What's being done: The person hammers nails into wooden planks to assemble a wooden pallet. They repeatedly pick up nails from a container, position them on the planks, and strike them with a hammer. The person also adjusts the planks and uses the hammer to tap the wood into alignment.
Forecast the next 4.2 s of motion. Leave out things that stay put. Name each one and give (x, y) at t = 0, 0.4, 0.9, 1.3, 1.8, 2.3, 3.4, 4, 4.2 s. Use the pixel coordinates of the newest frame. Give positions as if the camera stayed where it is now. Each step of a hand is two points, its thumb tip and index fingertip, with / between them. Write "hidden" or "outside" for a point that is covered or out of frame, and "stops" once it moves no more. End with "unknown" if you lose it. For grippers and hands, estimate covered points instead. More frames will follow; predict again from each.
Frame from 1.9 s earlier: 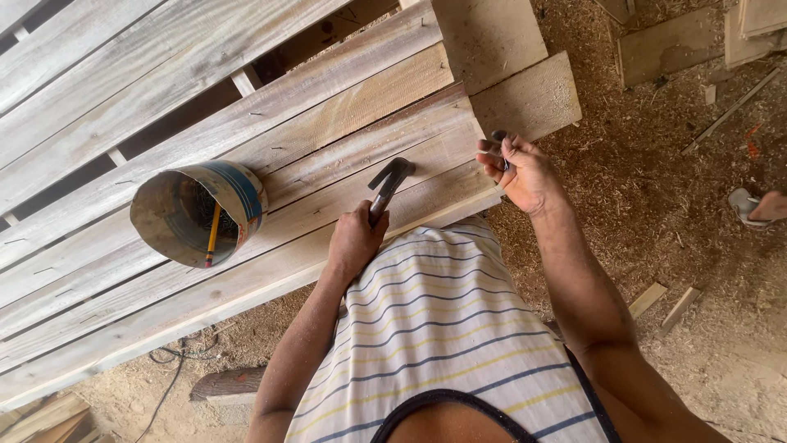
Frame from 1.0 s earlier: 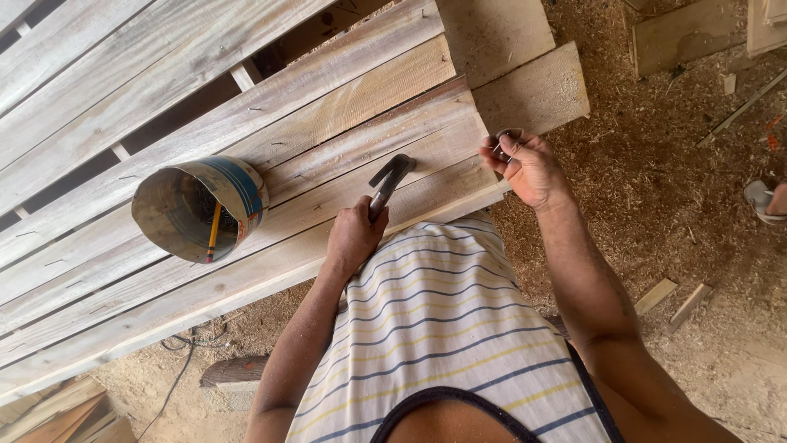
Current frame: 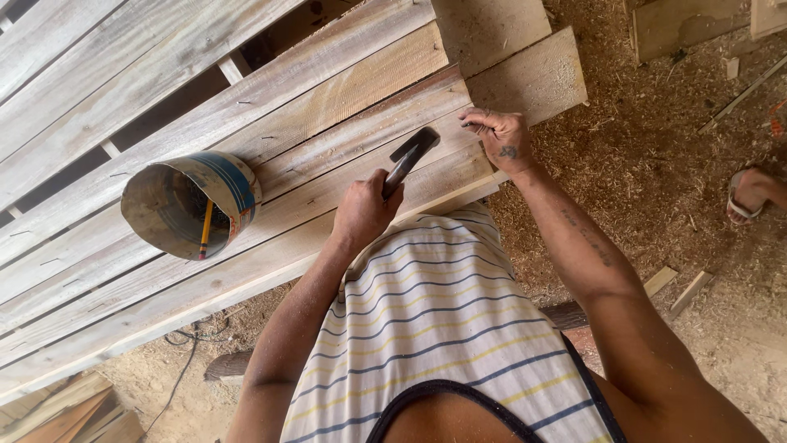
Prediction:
claw hammer: (405, 161) (444, 150) (423, 170) (315, 284) (347, 361) (348, 385) (221, 408) (53, 370) (61, 365)
blue and white tin can of nails: (189, 206) (189, 206) (189, 206) (189, 206) (205, 170) (214, 115) hidden hidden hidden
whitish wooden plank: (262, 95) (262, 95) (262, 95) (262, 95) (262, 95) (262, 95) (262, 95) (81, 184) (73, 194)
left hand: (401, 187)/(388, 189) (432, 176)/(418, 174) (405, 197)/(393, 193) (327, 295)/(323, 298) (356, 361)/(362, 359) (353, 380)/(363, 378) (222, 400)/(233, 399) (57, 376)/(42, 378) (65, 372)/(46, 368)
right hand: (468, 118)/(460, 118) (466, 114)/(457, 115) (476, 115)/(472, 108) (234, 153)/(271, 161) (235, 157)/(202, 135) (230, 126)/(216, 100) outside (25, 253)/(14, 214) (30, 252)/(21, 212)

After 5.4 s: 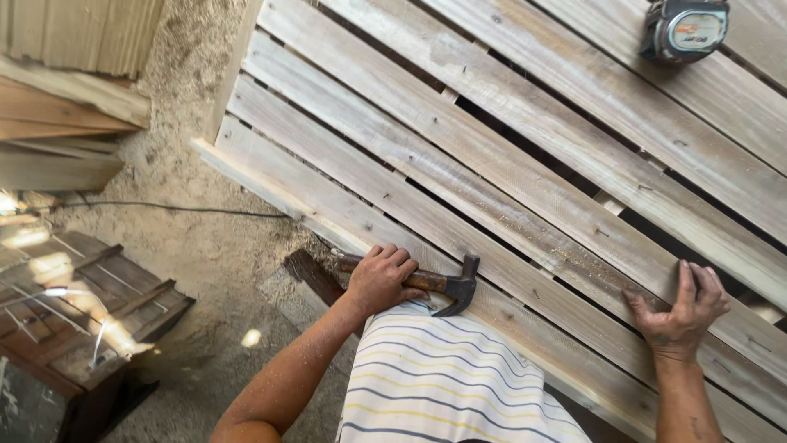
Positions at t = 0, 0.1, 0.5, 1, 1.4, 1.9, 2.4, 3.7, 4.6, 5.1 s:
pale tan wooden plank: (590, 225) (597, 227) (603, 220) (603, 226) (606, 232) (606, 230) (607, 228) (594, 218) stops
whitish wooden plank: (639, 185) (639, 185) (639, 185) (639, 185) (639, 185) (639, 185) (639, 185) (639, 185) (630, 178) (624, 181)
left hand: (423, 299)/(411, 269) (424, 299)/(411, 270) (437, 301)/(422, 266) (533, 218)/(537, 181) (552, 219)/(556, 167) (555, 219)/(559, 168) (555, 215)/(557, 168) (527, 244)/(534, 195) (552, 185)/(558, 129) (565, 176)/(568, 122)
right hand: (633, 291)/(691, 265) (631, 294)/(686, 270) (640, 282)/(696, 262) (643, 279)/(696, 267) (656, 273)/(690, 272) (657, 269)/(697, 267) (646, 283)/(701, 261) (612, 301)/(668, 277) (676, 271)/(749, 248) (686, 271)/(746, 257)

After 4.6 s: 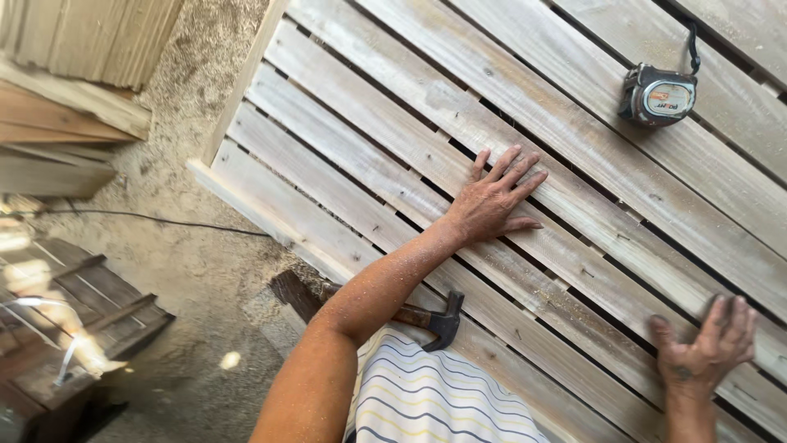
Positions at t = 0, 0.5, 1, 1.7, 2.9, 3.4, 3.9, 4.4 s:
claw hammer: (414, 316) (414, 316) (414, 316) (414, 316) (419, 317) (412, 317) (375, 325) (393, 306)
pale wooden plank: (510, 320) (510, 320) (510, 320) (510, 320) (510, 320) (470, 281) (469, 293) (483, 305)
pale wooden plank with brown patch: (541, 295) (541, 295) (541, 295) (541, 299) (507, 306) stops
left hand: (537, 229)/(544, 177) (550, 221)/(554, 170) (550, 221)/(553, 172) (490, 295)/(482, 255) (429, 333)/(420, 296) (415, 329)/(399, 298) (380, 339)/(366, 327) (390, 332)/(383, 300)
right hand: (654, 319)/(724, 302) (665, 320)/(721, 310) (666, 320)/(722, 310) (609, 310)/(658, 295) (533, 217)/(559, 196) (459, 289)/(487, 252) (432, 278)/(454, 248) (443, 274)/(459, 249)

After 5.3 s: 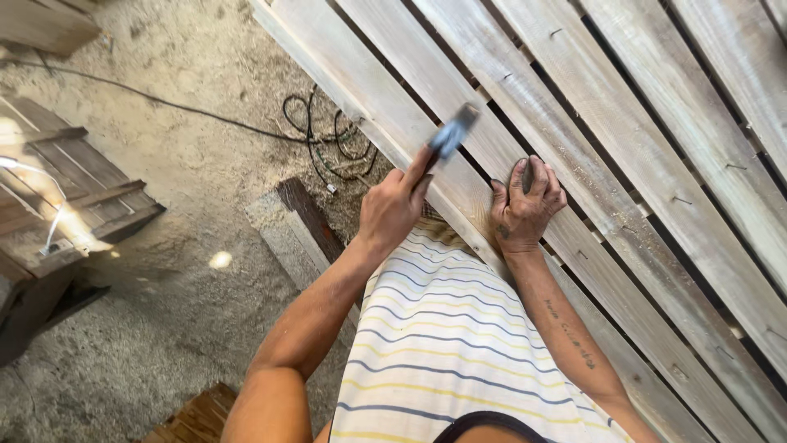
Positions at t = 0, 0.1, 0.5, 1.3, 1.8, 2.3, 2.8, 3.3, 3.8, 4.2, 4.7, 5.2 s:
claw hammer: (443, 144) (433, 132) (423, 132) (426, 131) (401, 125) (407, 130) (407, 130) (392, 133) (390, 135) (480, 143) (475, 107) (466, 100)
pale wooden plank with brown patch: (615, 215) (615, 215) (615, 215) (615, 215) (610, 221) (617, 221) (596, 230) (587, 227) (597, 210) (602, 216) (596, 208) (594, 214)
left hand: (432, 178)/(425, 139) (430, 176)/(421, 134) (424, 182)/(413, 147) (411, 177)/(411, 146) (414, 116)/(396, 85) (464, 106)/(479, 35) (473, 79)/(460, 20) (406, 142)/(382, 113) (397, 154)/(369, 150) (474, 179)/(466, 160) (473, 137)/(454, 131) (473, 143)/(466, 123)
right hand: (490, 183)/(518, 165) (491, 182)/(519, 164) (491, 177)/(518, 159) (487, 183)/(513, 163) (611, 271)/(668, 263) (604, 272)/(651, 273) (625, 276)/(660, 270) (616, 255)/(672, 246) (602, 257)/(651, 255) (601, 254)/(649, 253) (601, 249)/(648, 251) (595, 250)/(641, 252)

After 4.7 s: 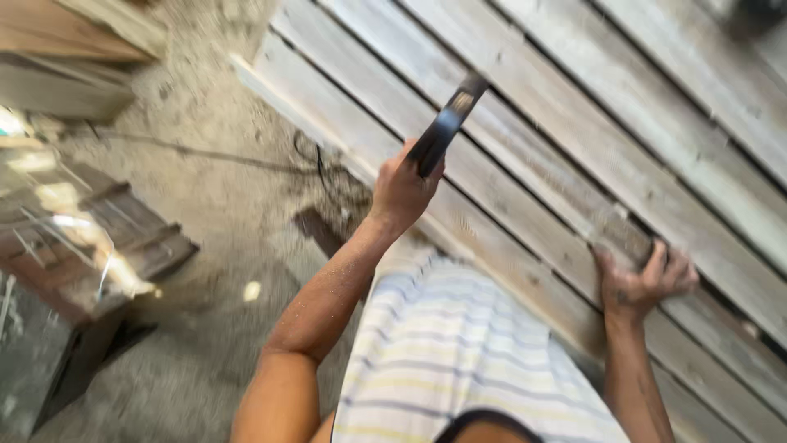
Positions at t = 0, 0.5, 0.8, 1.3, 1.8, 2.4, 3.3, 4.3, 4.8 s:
claw hammer: (443, 129) (423, 127) (450, 79) (444, 107) (423, 51) (438, 66) (428, 122) (428, 114) (432, 122)
pale wooden plank with brown patch: (590, 209) (590, 215) (584, 218) (577, 223) (577, 221) (579, 214) (589, 217) (591, 219) (591, 225)
left hand: (444, 157)/(428, 152) (435, 165)/(430, 147) (457, 107)/(446, 99) (437, 140)/(426, 135) (414, 79)/(412, 42) (392, 69)/(438, 31) (429, 159)/(413, 115) (427, 150)/(413, 108) (417, 167)/(415, 131)
right hand: (599, 249)/(651, 247) (592, 251)/(644, 249) (588, 259)/(637, 254) (580, 259)/(626, 259) (580, 259)/(625, 258) (585, 255)/(633, 253) (592, 255)/(640, 252) (592, 251)/(645, 247) (591, 259)/(641, 258)

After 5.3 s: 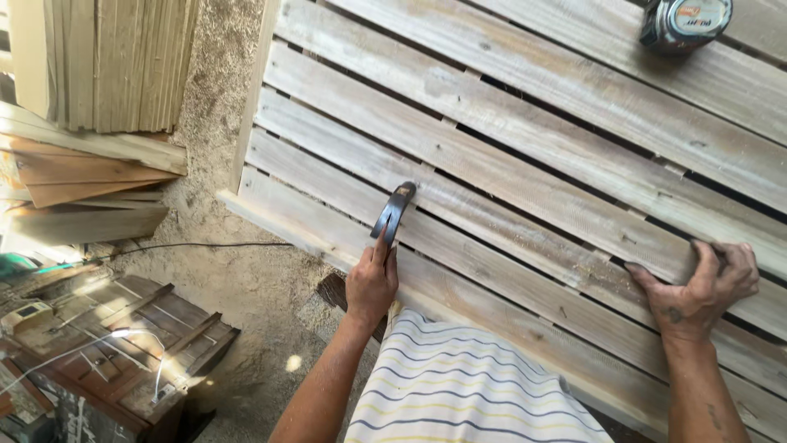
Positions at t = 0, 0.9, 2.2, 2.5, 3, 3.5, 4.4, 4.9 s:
claw hammer: (390, 221) (377, 233) (384, 221) (384, 219) (385, 220) (387, 218) (412, 171) (363, 200)
left hand: (393, 253)/(381, 223) (399, 251)/(391, 241) (394, 246)/(375, 226) (394, 244)/(377, 230) (395, 245)/(379, 232) (396, 244)/(379, 226) (419, 213)/(405, 194) (404, 210)/(393, 199)
right hand: (629, 271)/(694, 257) (635, 278)/(696, 259) (685, 243)/(750, 221) (658, 260)/(727, 238) (645, 276)/(701, 257) stops

